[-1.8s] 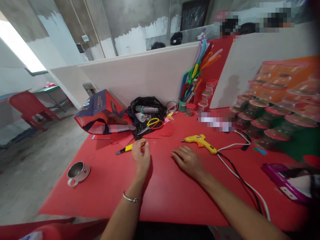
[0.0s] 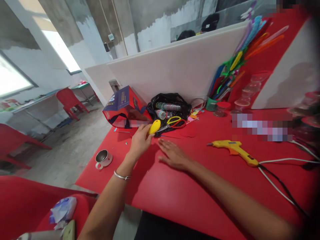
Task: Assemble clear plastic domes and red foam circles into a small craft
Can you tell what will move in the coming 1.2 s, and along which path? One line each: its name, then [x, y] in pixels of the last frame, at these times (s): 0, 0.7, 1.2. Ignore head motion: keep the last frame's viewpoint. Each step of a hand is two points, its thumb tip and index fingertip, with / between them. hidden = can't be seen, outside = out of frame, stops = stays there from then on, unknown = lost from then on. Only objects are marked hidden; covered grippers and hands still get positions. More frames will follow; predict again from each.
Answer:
yellow utility knife: [151, 130] [162, 141] [159, 146]
left hand: [152, 134]/[154, 127] [161, 145]/[163, 136] [160, 148]/[163, 145]

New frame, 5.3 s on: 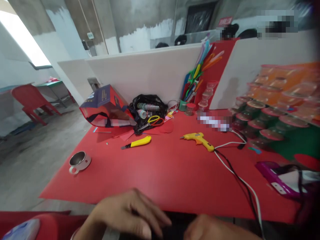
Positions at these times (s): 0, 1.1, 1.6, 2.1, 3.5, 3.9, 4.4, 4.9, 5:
red foam circle with clear dome: hidden hidden hidden hidden [164, 129] [164, 138] [164, 139] [167, 138] [168, 138]
left hand: [158, 226]/[172, 233] [158, 134]/[160, 144] [157, 134]/[159, 144] [156, 134]/[158, 144] [162, 135]/[156, 130] [171, 142]/[164, 134] [170, 144]/[164, 135] [151, 143]/[153, 138] [151, 143]/[154, 141]

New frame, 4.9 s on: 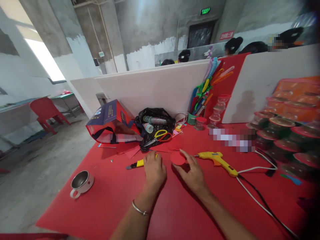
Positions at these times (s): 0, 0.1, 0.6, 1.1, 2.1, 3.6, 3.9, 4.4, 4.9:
red foam circle with clear dome: [178, 159] [179, 159] [179, 159] [173, 162] [161, 156] hidden [158, 154] stops
clear plastic dome: hidden hidden hidden hidden hidden [154, 128] [162, 142] [171, 166] [164, 167]
left hand: [160, 163]/[162, 156] [160, 163]/[162, 160] [162, 163]/[163, 156] [177, 167]/[170, 154] [161, 158]/[158, 149] [158, 156]/[157, 149] [159, 156]/[155, 147] [177, 171]/[174, 161] [171, 168]/[162, 160]
right hand: [176, 163]/[179, 152] [177, 163]/[180, 151] [176, 163]/[180, 151] [177, 168]/[176, 152] [164, 159]/[161, 153] [150, 129]/[151, 132] [166, 140]/[164, 144] [177, 163]/[172, 166] [173, 164]/[172, 173]

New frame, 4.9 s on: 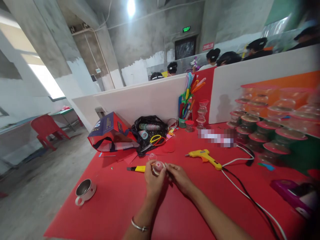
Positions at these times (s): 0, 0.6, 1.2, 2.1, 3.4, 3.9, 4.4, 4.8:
yellow utility knife: [142, 169] [142, 169] [142, 169] [142, 169] [176, 153] [180, 153] [175, 164] [171, 171]
clear plastic dome: [158, 167] [160, 168] [157, 167] [152, 167] hidden [156, 168] [154, 167] [151, 168]
left hand: [164, 167]/[156, 162] [164, 167]/[159, 161] [162, 166]/[156, 160] [156, 165]/[152, 161] unknown
right hand: [165, 164]/[166, 172] [164, 164]/[165, 172] [165, 162]/[165, 172] [164, 163]/[161, 173] [176, 160]/[174, 154] [178, 158]/[177, 151] [172, 164]/[168, 158] [168, 170]/[164, 166]

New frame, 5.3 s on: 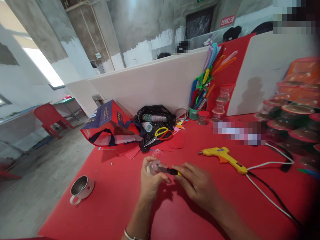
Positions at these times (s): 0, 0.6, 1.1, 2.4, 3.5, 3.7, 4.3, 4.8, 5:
yellow utility knife: [178, 173] [179, 174] [180, 174] [182, 173] [183, 173] [183, 173] [185, 173] stops

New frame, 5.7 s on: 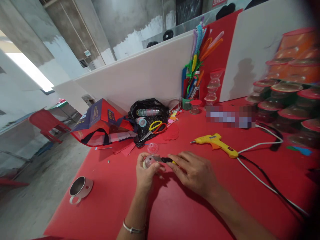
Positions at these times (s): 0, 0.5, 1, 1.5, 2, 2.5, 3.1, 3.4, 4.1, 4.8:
clear plastic dome: [149, 162] [146, 161] [143, 159] [146, 159] [152, 162] [149, 160] stops
left hand: [159, 162]/[149, 157] [152, 155]/[147, 156] [153, 156]/[144, 156] [157, 158]/[148, 155] [161, 162]/[151, 157] stops

